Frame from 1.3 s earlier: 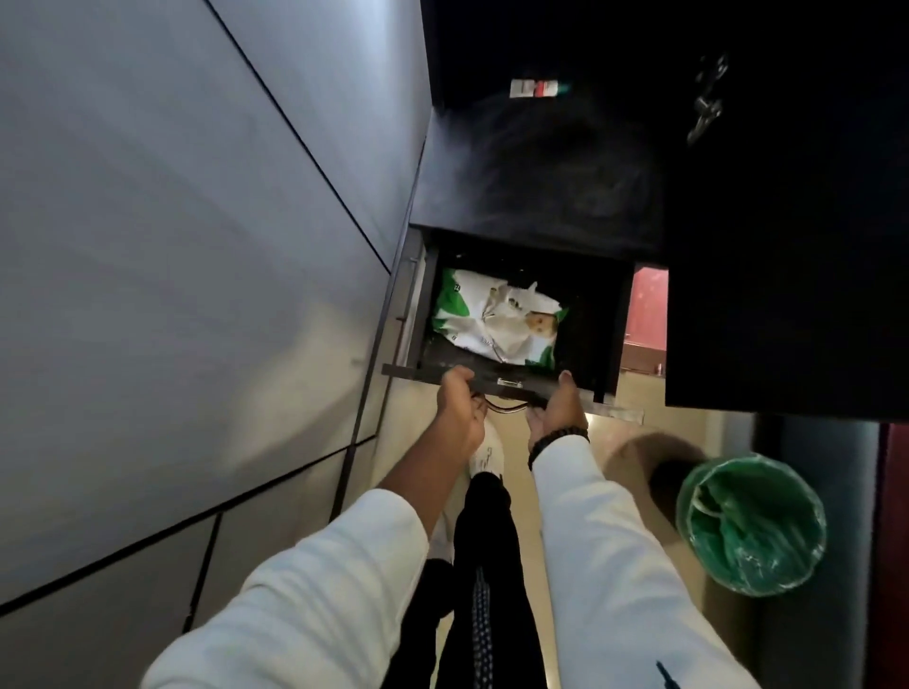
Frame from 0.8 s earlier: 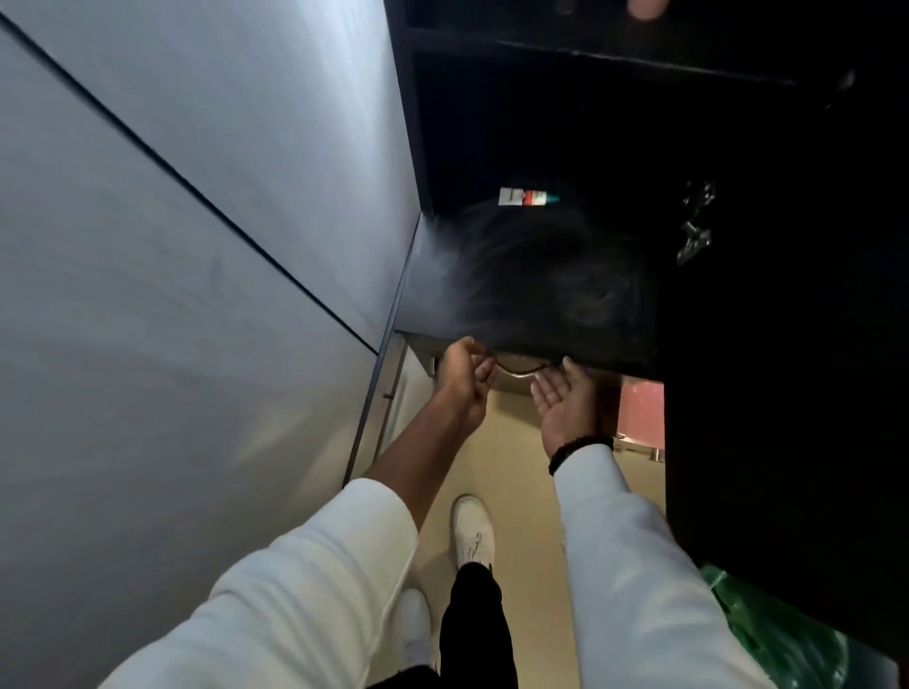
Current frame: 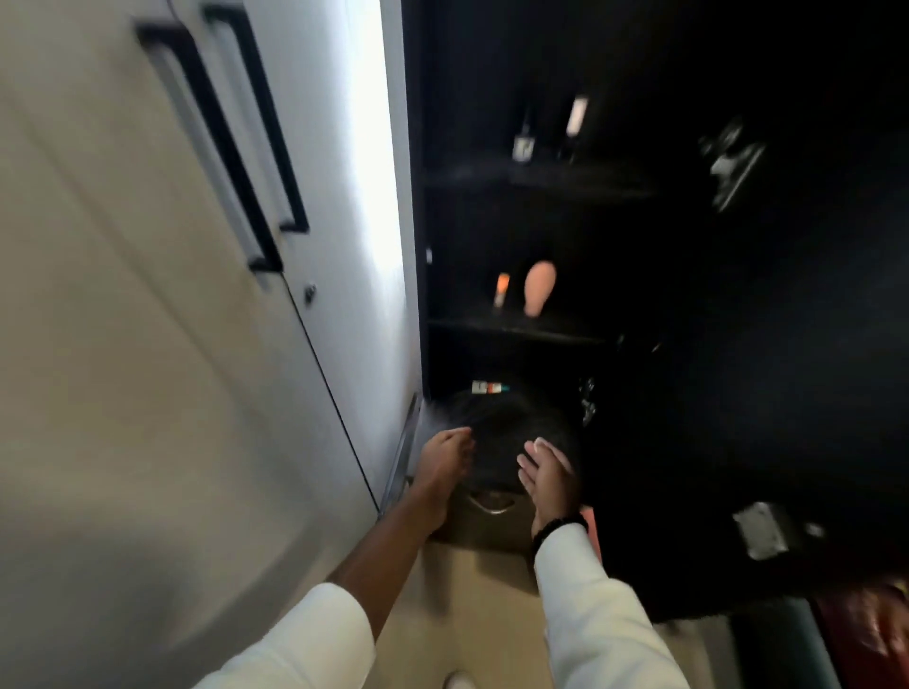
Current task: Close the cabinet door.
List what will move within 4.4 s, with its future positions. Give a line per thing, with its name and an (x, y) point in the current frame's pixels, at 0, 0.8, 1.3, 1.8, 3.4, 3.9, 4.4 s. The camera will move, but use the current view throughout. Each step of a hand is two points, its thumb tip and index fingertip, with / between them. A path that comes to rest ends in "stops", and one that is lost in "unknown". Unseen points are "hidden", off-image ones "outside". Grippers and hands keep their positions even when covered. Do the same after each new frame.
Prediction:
black cabinet door: (774, 355) (774, 355) (774, 355) outside outside (742, 106) hidden
left hand: (467, 438)/(477, 433) (640, 237)/(608, 94) outside unknown
right hand: (534, 450)/(530, 440) (722, 267)/(810, 141) unknown

